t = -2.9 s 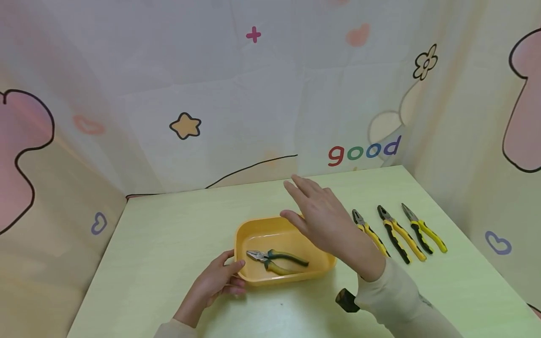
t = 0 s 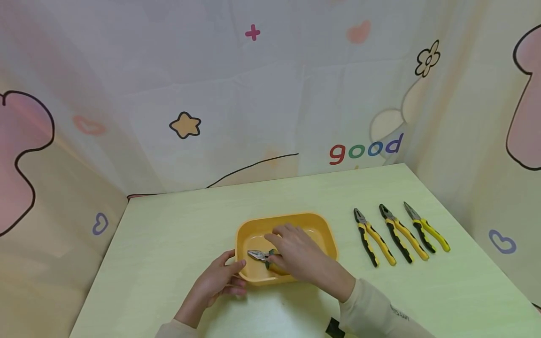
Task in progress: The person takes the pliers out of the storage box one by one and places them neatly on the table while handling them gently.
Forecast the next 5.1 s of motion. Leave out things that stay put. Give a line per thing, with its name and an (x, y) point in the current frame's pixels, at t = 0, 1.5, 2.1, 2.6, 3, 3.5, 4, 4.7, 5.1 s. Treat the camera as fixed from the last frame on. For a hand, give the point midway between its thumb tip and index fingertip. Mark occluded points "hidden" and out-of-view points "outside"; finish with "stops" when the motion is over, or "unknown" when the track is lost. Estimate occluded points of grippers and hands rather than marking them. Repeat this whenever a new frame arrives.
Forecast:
right hand: (270, 243) (280, 259) (280, 259) (281, 260) (281, 260) (281, 259) (280, 257) (281, 254) (278, 252)

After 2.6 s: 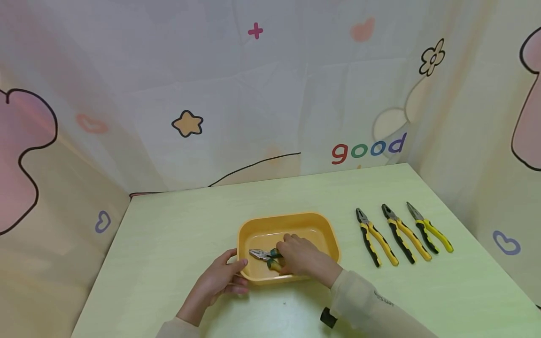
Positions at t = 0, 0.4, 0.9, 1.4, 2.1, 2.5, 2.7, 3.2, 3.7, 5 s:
green and yellow handled pliers: (275, 257) (275, 257) (274, 257) (274, 256) (273, 252) (271, 251) (270, 250) (270, 249) (271, 246) (273, 229)
right hand: (283, 259) (283, 259) (282, 258) (282, 257) (283, 253) (280, 251) (279, 251) (278, 248) (281, 246) (285, 231)

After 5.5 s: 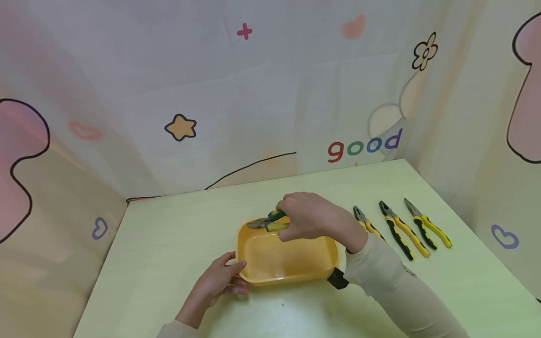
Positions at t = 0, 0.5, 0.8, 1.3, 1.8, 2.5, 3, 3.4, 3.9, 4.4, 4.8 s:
green and yellow handled pliers: (273, 222) (276, 213) (276, 209) (277, 202) (276, 198) (276, 196) (281, 193) (286, 191) (294, 189) (301, 187) (308, 186)
right hand: (284, 223) (290, 218) (290, 214) (293, 209) (291, 204) (287, 201) (289, 197) (294, 195) (301, 194) (309, 194) (315, 192)

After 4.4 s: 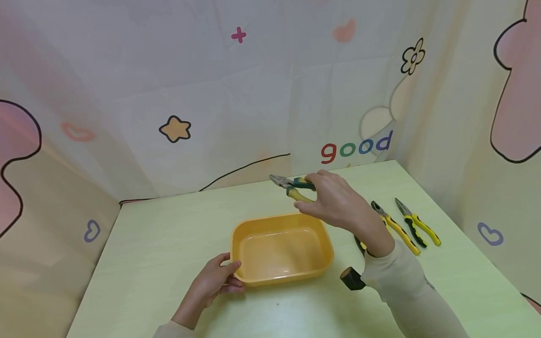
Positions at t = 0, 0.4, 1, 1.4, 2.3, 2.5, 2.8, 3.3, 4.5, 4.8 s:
green and yellow handled pliers: (295, 187) (302, 186) (317, 183) (325, 182) (342, 180) (345, 181) (349, 181) (355, 181) (360, 170) (359, 172)
right hand: (303, 193) (309, 191) (322, 187) (328, 187) (342, 187) (345, 189) (348, 189) (354, 189) (359, 180) (357, 183)

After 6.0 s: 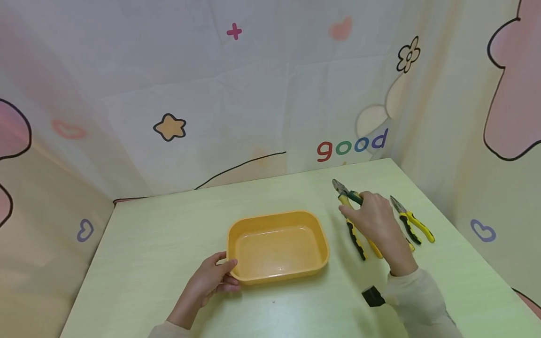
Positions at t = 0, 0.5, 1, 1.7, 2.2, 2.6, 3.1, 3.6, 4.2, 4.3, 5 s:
green and yellow handled pliers: (348, 196) (348, 201) (346, 208) (341, 215) (338, 219) (336, 221) (334, 221) (334, 221) (334, 222) (334, 222) (331, 226)
right hand: (348, 200) (347, 204) (345, 212) (340, 220) (336, 224) (334, 226) stops

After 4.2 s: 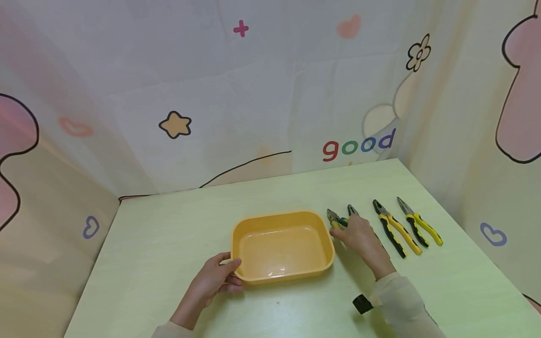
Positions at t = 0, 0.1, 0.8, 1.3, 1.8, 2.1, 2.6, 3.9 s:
right hand: (336, 229) (336, 230) (337, 229) (343, 229) (347, 231) (347, 231) (347, 232) (339, 235)

